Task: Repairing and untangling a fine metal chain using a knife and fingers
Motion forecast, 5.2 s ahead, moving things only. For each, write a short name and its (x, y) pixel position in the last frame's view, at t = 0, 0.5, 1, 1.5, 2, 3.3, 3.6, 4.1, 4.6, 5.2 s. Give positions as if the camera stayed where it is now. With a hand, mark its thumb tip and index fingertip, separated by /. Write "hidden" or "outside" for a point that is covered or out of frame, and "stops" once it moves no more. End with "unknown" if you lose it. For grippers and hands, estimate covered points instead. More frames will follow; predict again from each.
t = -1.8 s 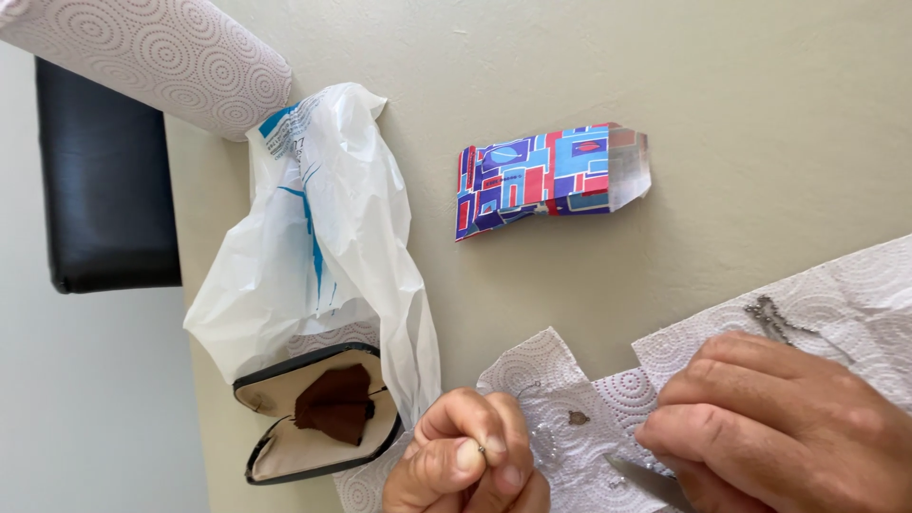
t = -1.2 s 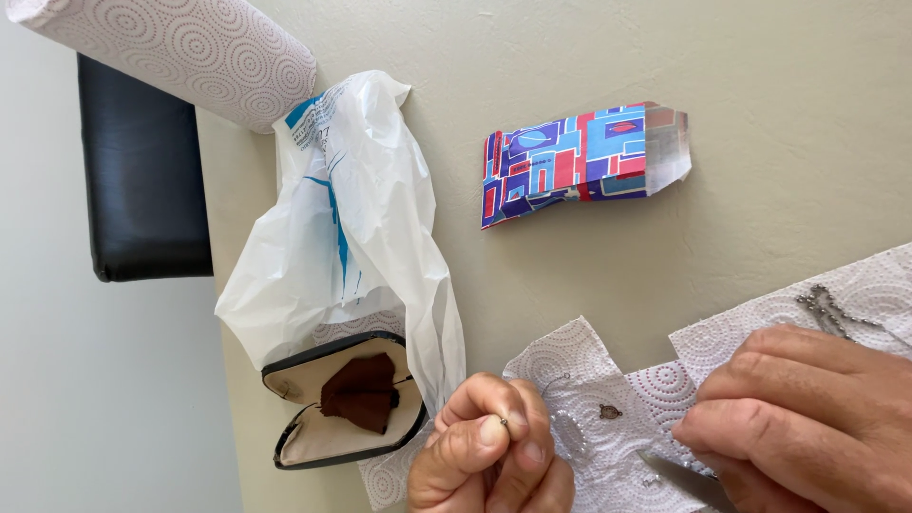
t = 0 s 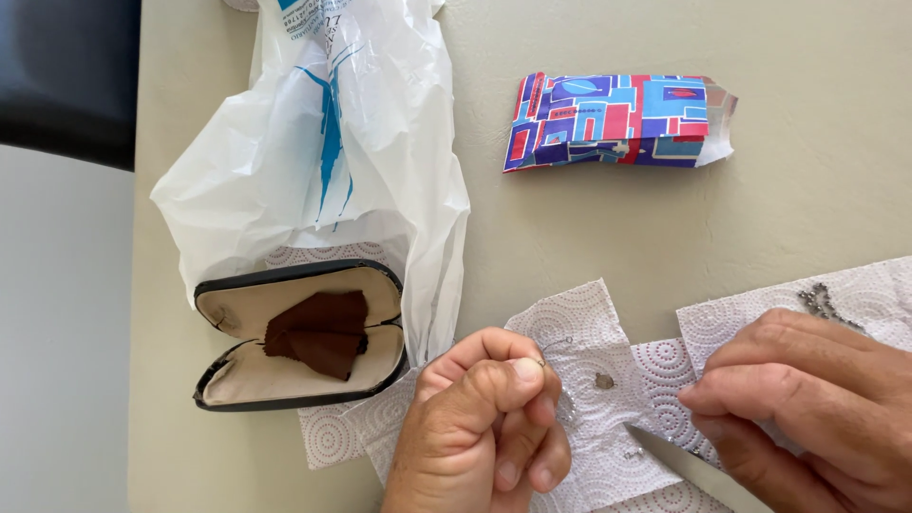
fine chain necklace with white beads: (564, 403) (567, 401) (573, 408) (657, 459) (661, 447) (654, 433) (641, 425) (657, 428) (533, 435) (504, 479)
left hand: (538, 372)/(533, 378) (537, 381)/(534, 389) (560, 413)/(563, 415) (649, 461)/(641, 466) (653, 457)/(653, 443) (649, 443)/(638, 442) (637, 436)/(630, 442) (665, 441)/(656, 451) (519, 468)/(524, 443) outside
right hand: (686, 412)/(687, 394) (688, 408)/(695, 395) (708, 425)/(705, 408) (675, 479)/(673, 438) (651, 453)/(682, 440) (676, 458)/(691, 447) (698, 423)/(694, 414) (662, 433)/(676, 449) (693, 421)/(707, 443) (754, 435)/(752, 448)

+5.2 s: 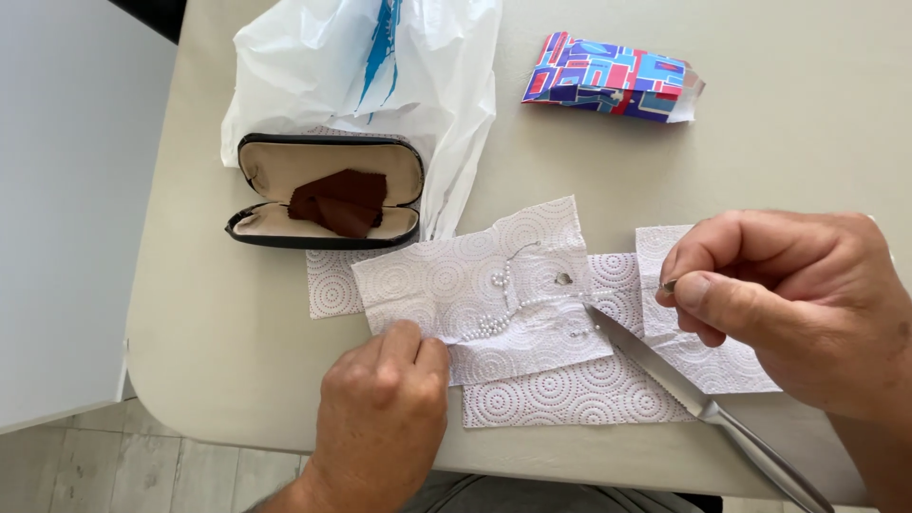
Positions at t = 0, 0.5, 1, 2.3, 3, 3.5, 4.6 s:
fine chain necklace with white beads: (493, 323) (491, 328) (491, 331) (488, 341) (476, 332) (441, 348) (400, 372)
left hand: (406, 366)/(422, 383) (396, 384)/(412, 391) (409, 367)/(415, 378) (434, 351)/(436, 366) (344, 341)/(341, 372) (309, 342)/(331, 304) (310, 389)/(322, 396)
right hand: (682, 283)/(679, 298) (723, 268)/(711, 281) (772, 281)/(755, 276) (801, 303)/(789, 296) (799, 275)/(782, 257) (734, 352)/(719, 359) (658, 371)/(673, 402)

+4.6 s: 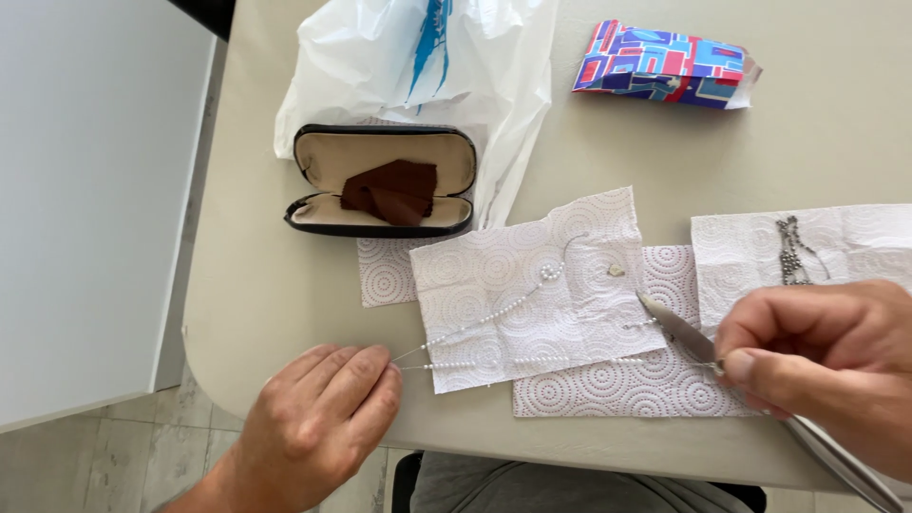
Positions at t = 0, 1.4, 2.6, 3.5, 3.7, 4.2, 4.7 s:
fine chain necklace with white beads: (463, 356) (576, 336) (522, 341) (526, 340) (523, 341) (519, 342) (498, 347)
left hand: (380, 371)/(389, 378) (515, 274)/(533, 285) (507, 257)/(542, 256) (503, 264)/(545, 261) (507, 258)/(545, 255) (519, 254)/(550, 255) (548, 250)/(564, 262)
right hand: (726, 357)/(741, 388) (656, 330)/(688, 351) (662, 329)/(688, 347) (667, 328)/(691, 349) stops

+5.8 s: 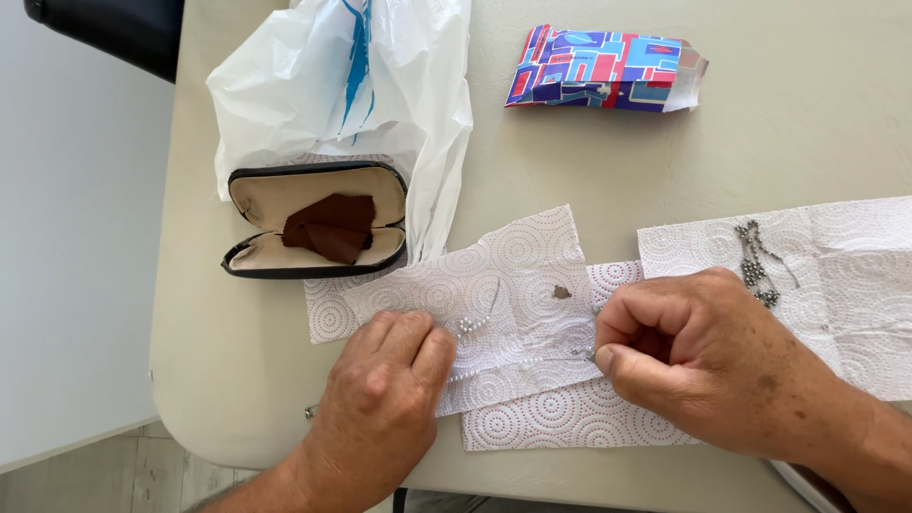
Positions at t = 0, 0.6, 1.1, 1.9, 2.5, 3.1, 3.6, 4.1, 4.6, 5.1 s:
fine chain necklace with white beads: (462, 373) (457, 377) (426, 391) (428, 388) (402, 389) (391, 382) (386, 379) (355, 354) (375, 353) (376, 353)
left hand: (413, 348)/(435, 361) (426, 340)/(436, 347) (395, 342)/(401, 359) (411, 311)/(419, 333) (366, 336)/(380, 349) (339, 341)/(358, 347) (336, 322)/(352, 334) (506, 313)/(501, 339) (559, 331)/(561, 338) (554, 325)/(551, 338)

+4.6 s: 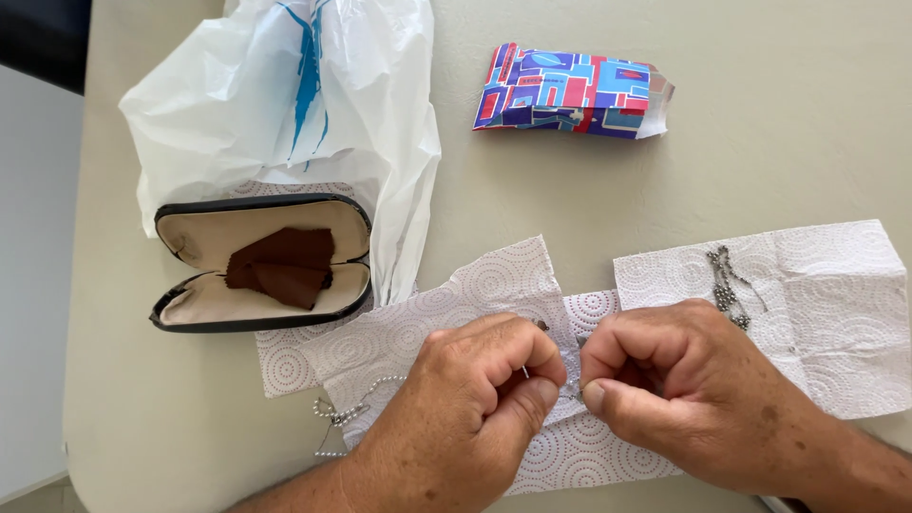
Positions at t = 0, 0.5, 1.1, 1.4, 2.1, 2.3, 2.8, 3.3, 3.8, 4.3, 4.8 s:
fine chain necklace with white beads: (339, 418) (340, 417) (451, 408) (427, 415) (368, 436) (369, 437) (364, 442) (340, 455) (336, 452) stops
left hand: (544, 381)/(548, 392) (539, 374)/(536, 391) (440, 334)/(445, 347) (400, 340)/(407, 351) (287, 468)/(298, 484) (290, 469)/(310, 482) (270, 478)/(303, 488) (223, 484)/(268, 479) (240, 486)/(264, 491) (229, 484)/(255, 483) (227, 492)/(253, 489)
right hand: (586, 390)/(618, 410) (585, 387)/(612, 406) (589, 382)/(615, 404) (609, 378)/(618, 390) (615, 381)/(621, 400) (612, 382)/(623, 403) (606, 383)/(621, 406) (607, 387)/(622, 407) (607, 388)/(623, 412) (608, 394)/(626, 413) (627, 425)/(648, 434)

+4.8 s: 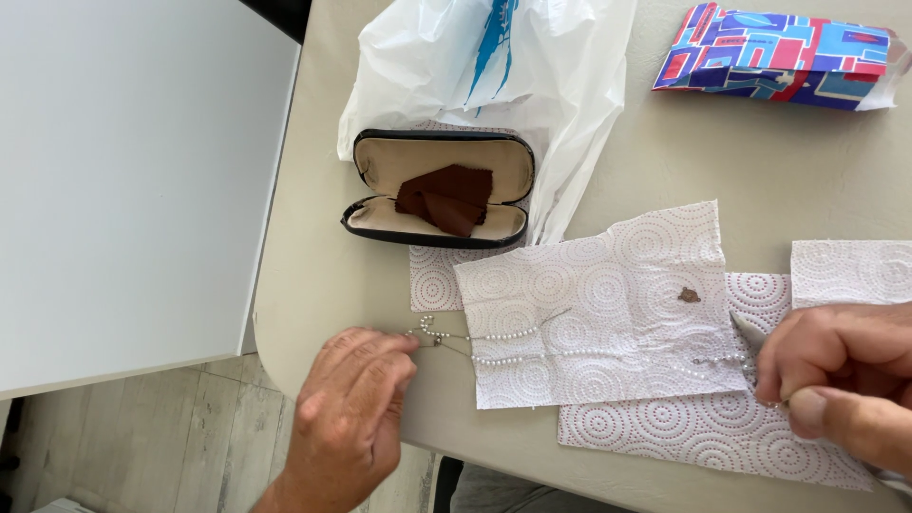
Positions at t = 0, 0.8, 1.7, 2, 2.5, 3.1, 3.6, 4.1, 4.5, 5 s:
fine chain necklace with white beads: (482, 359) (494, 371) (495, 365) (497, 373) (483, 385) (484, 385) (454, 382) (480, 376) (480, 378) (488, 379)
left hand: (396, 366)/(413, 372) (419, 384)/(445, 391) (402, 383)/(436, 383) (411, 394)/(445, 392) (394, 411)/(420, 405) (416, 395)/(441, 393) (643, 402)/(637, 405) (729, 384)/(726, 402) (738, 397)/(736, 409) (746, 390)/(747, 402)
right hand: (789, 404)/(810, 423) (823, 446)/(849, 458) (902, 496)/outside (864, 476)/(909, 481) (781, 407)/(799, 432) (753, 399)/(779, 425) (748, 387)/(767, 412) (753, 377)/(766, 396) (748, 372)/(762, 394) (746, 375)/(763, 400)

